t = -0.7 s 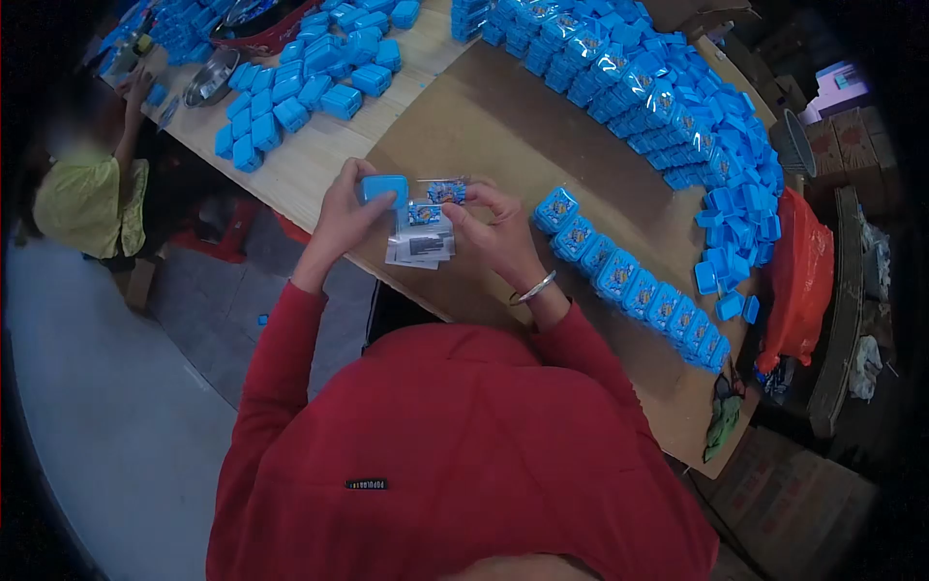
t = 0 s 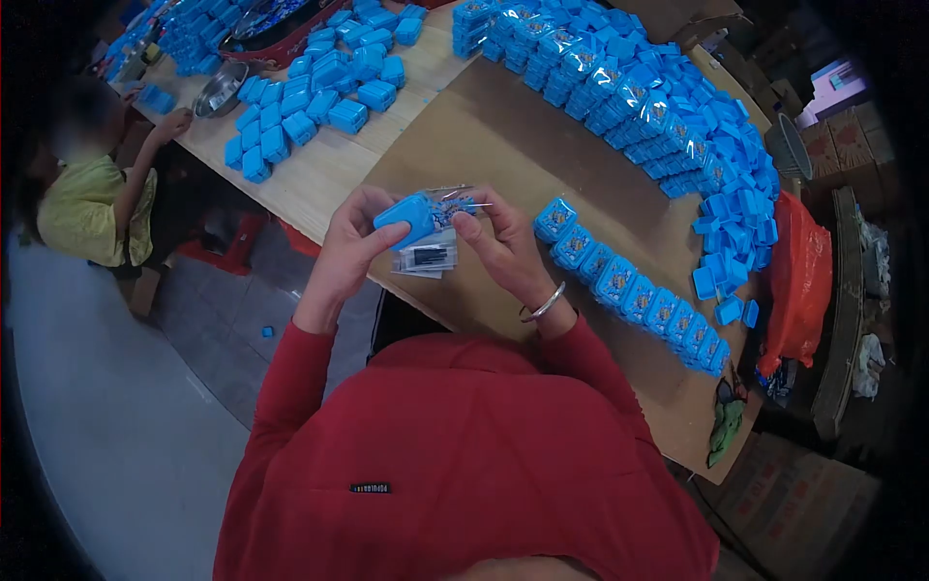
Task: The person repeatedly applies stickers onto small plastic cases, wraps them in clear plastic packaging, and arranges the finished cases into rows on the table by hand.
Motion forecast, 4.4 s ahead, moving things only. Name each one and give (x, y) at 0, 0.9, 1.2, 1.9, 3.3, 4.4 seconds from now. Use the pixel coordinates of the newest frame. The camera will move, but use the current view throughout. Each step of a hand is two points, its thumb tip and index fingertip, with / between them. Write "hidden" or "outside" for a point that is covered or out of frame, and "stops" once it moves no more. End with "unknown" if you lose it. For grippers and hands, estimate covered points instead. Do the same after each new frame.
blue plastic case: (405, 221) (480, 218) (496, 222) (598, 257) (598, 248) (598, 248)
clear printed plastic wrapper: (449, 212) (487, 212) (498, 219) (600, 255) (600, 246) (600, 246)
clear printed plastic wrapper: (425, 254) (425, 254) (425, 254) (425, 254) (428, 226) (430, 216)
left hand: (405, 227)/(394, 209) (481, 227)/(464, 175) (493, 236)/(476, 181) (544, 233)/(534, 196) (410, 212)/(397, 178) (384, 190)/(392, 198)
right hand: (454, 220)/(448, 207) (460, 252)/(528, 154) (475, 256)/(551, 158) (594, 274)/(613, 216) (446, 204)/(444, 192) (460, 192)/(458, 191)

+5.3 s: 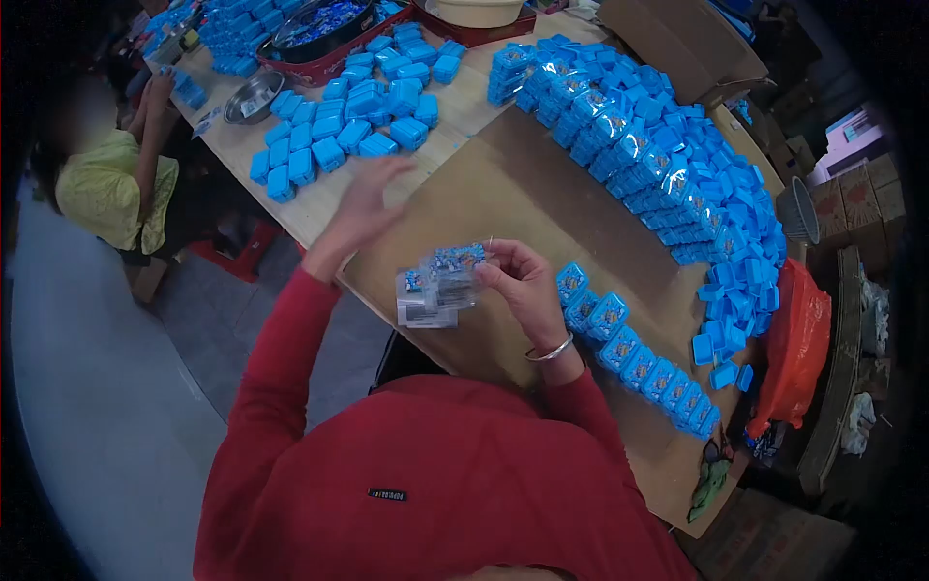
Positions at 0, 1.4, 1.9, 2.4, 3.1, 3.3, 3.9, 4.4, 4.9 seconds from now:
blue plastic case: (377, 147) (437, 277) (446, 278) (443, 281) (445, 283) (447, 285) (453, 294) (465, 294) (488, 316)
clear printed plastic wrapper: (456, 272) (472, 295) (503, 280) (503, 283) (514, 291) (511, 289) (499, 296) (483, 292) (497, 323)
left hand: (404, 204)/(413, 171) (439, 303)/(438, 255) (450, 307)/(450, 233) (446, 320)/(445, 242) (453, 324)/(446, 234) (451, 325)/(447, 236) (456, 331)/(459, 241) (473, 315)/(471, 247) (486, 327)/(480, 265)
right hand: (479, 264)/(485, 254) (485, 282)/(479, 277) (488, 295)/(499, 282) (494, 302)/(503, 287) (495, 318)/(506, 305) (499, 315)/(503, 303) (493, 324)/(499, 307) (464, 335)/(522, 235) (476, 350)/(522, 245)

